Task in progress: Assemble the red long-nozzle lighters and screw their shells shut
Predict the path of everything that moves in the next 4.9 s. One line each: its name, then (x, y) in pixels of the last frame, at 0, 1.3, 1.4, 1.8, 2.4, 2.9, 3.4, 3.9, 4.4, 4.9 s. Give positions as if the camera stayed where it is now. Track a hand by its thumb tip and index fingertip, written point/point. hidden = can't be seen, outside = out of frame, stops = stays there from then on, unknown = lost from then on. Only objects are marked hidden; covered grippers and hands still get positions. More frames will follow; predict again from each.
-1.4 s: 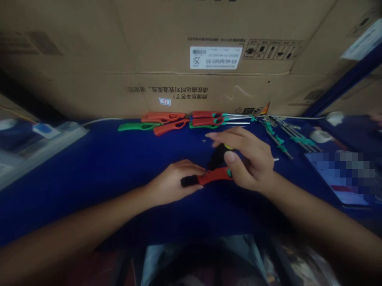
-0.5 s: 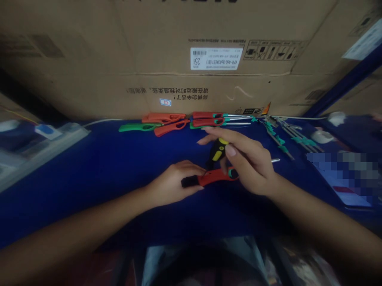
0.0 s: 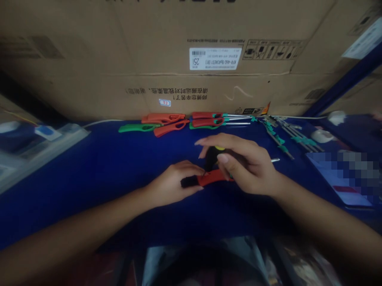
right hand: (219, 159)/(200, 144) (216, 154)/(206, 138) (214, 156)/(210, 138) (214, 157)/(208, 145) (219, 159)/(198, 146) (212, 166)/(194, 143) (210, 167)/(198, 148) (211, 166)/(198, 155) (217, 161)/(200, 148) (209, 168)/(198, 155)

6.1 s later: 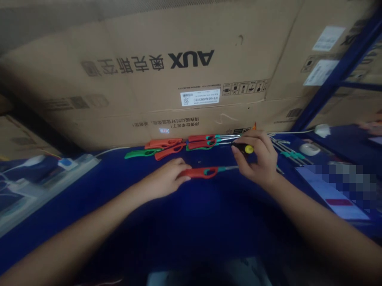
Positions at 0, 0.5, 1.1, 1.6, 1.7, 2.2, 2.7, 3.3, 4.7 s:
red long-nozzle lighter: (208, 172) (208, 134) (211, 135) stops
black and yellow screwdriver: (242, 147) (218, 171) (221, 176) (221, 175) (220, 176) (219, 166) (241, 155) hidden (252, 156)
red lighter shell body half: (169, 153) hidden hidden hidden hidden (169, 152) (166, 154) (160, 189) (200, 183)
red lighter shell cover half: (168, 151) hidden hidden hidden hidden (169, 150) (166, 153) (160, 186) (199, 175)
left hand: (190, 176)/(193, 172) (193, 139)/(196, 135) (199, 138)/(199, 133) (186, 140)/(188, 135) (177, 145)/(178, 139) (164, 158)/(165, 152) (161, 160)/(161, 155) (145, 196)/(150, 190) (194, 190)/(193, 174)
right hand: (233, 150)/(233, 144) (219, 174)/(214, 173) (219, 181)/(219, 176) (219, 181)/(218, 175) (219, 180)/(219, 175) (217, 170)/(220, 166) (239, 160)/(233, 156) (249, 158)/(244, 148) (214, 175)/(215, 177)

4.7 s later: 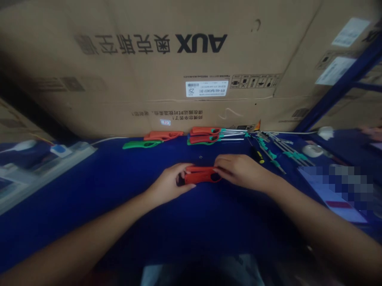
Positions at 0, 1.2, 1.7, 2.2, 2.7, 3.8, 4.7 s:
red lighter shell body half: (201, 178) (204, 191) (205, 189) (207, 189) (206, 189) (198, 186) (198, 186)
red lighter shell cover half: (200, 170) (203, 174) (202, 174) (203, 173) (202, 173) (192, 171) (192, 171)
left hand: (194, 185)/(194, 169) (191, 188)/(202, 181) (191, 185)/(199, 180) (189, 183)/(197, 179) (185, 184)/(193, 181) (192, 181)/(198, 172) (194, 184)/(198, 179)
right hand: (216, 171)/(217, 172) (220, 183)/(219, 183) (216, 183)/(215, 182) (263, 149)/(266, 147) unknown

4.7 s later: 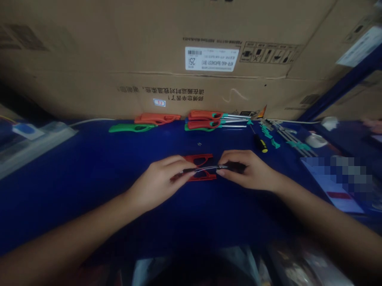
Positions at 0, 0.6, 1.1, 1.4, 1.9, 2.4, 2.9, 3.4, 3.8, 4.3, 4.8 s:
red lighter shell body half: (201, 177) (201, 177) (201, 177) (195, 177) (195, 178) (193, 178) (189, 178) (192, 179) (194, 179) stops
metal lighter nozzle with wires: (223, 167) (223, 164) (219, 171) (218, 175) (217, 175) (216, 175) (236, 167) (229, 171) (229, 172) (230, 172) (221, 174)
left hand: (192, 173)/(198, 168) (188, 166)/(194, 159) (186, 168)/(196, 164) (186, 173)/(192, 174) (184, 173)/(187, 176) (184, 173)/(188, 176) (184, 174)/(190, 176) (186, 175)/(191, 176) stops
right hand: (219, 173)/(220, 173) (220, 170)/(220, 167) (220, 174)/(214, 172) (219, 179)/(213, 179) (217, 178)/(214, 179) (218, 177)/(219, 181) (201, 180)/(197, 178) (208, 169)/(211, 170) (207, 171)/(209, 171) (221, 175)/(215, 171) (222, 175)/(220, 181)

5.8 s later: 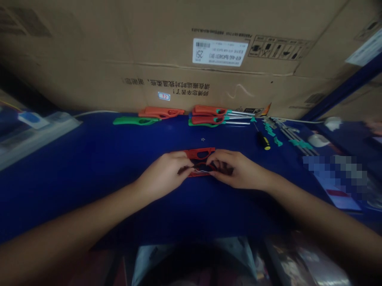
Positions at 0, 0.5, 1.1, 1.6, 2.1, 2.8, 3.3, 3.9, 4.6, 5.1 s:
left hand: (191, 168)/(195, 171) (193, 168)/(197, 171) (194, 167)/(197, 169) (193, 166)/(197, 167) (194, 163)/(198, 164) (190, 165)/(197, 166) (182, 177)/(195, 172) (197, 178)/(203, 178) stops
right hand: (213, 174)/(208, 169) (211, 178)/(200, 170) (210, 176)/(210, 177) (211, 170)/(211, 170) (210, 172)/(211, 172) (211, 172)/(212, 172) (211, 172)/(212, 172) (211, 179)/(215, 182) (210, 174)/(210, 176) (214, 174)/(209, 177)

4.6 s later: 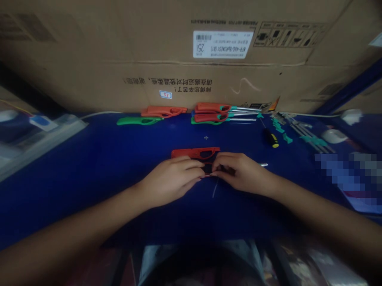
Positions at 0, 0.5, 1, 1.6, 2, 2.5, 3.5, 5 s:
red lighter shell body half: (205, 172) (205, 172) (206, 172) (206, 173) (207, 172) (199, 177) (198, 181) (196, 175)
left hand: (199, 178)/(204, 177) (200, 178)/(204, 178) (200, 177)/(205, 179) (201, 178)/(206, 177) (201, 179)/(206, 178) (196, 178)/(206, 169) (203, 184)/(207, 174) (187, 186)/(195, 174)
right hand: (214, 173)/(214, 175) (218, 174)/(212, 177) (220, 175)/(212, 177) (220, 177)/(213, 178) (219, 181)/(217, 181) (215, 173)/(215, 174) (217, 185)/(210, 182) (216, 168)/(218, 165)

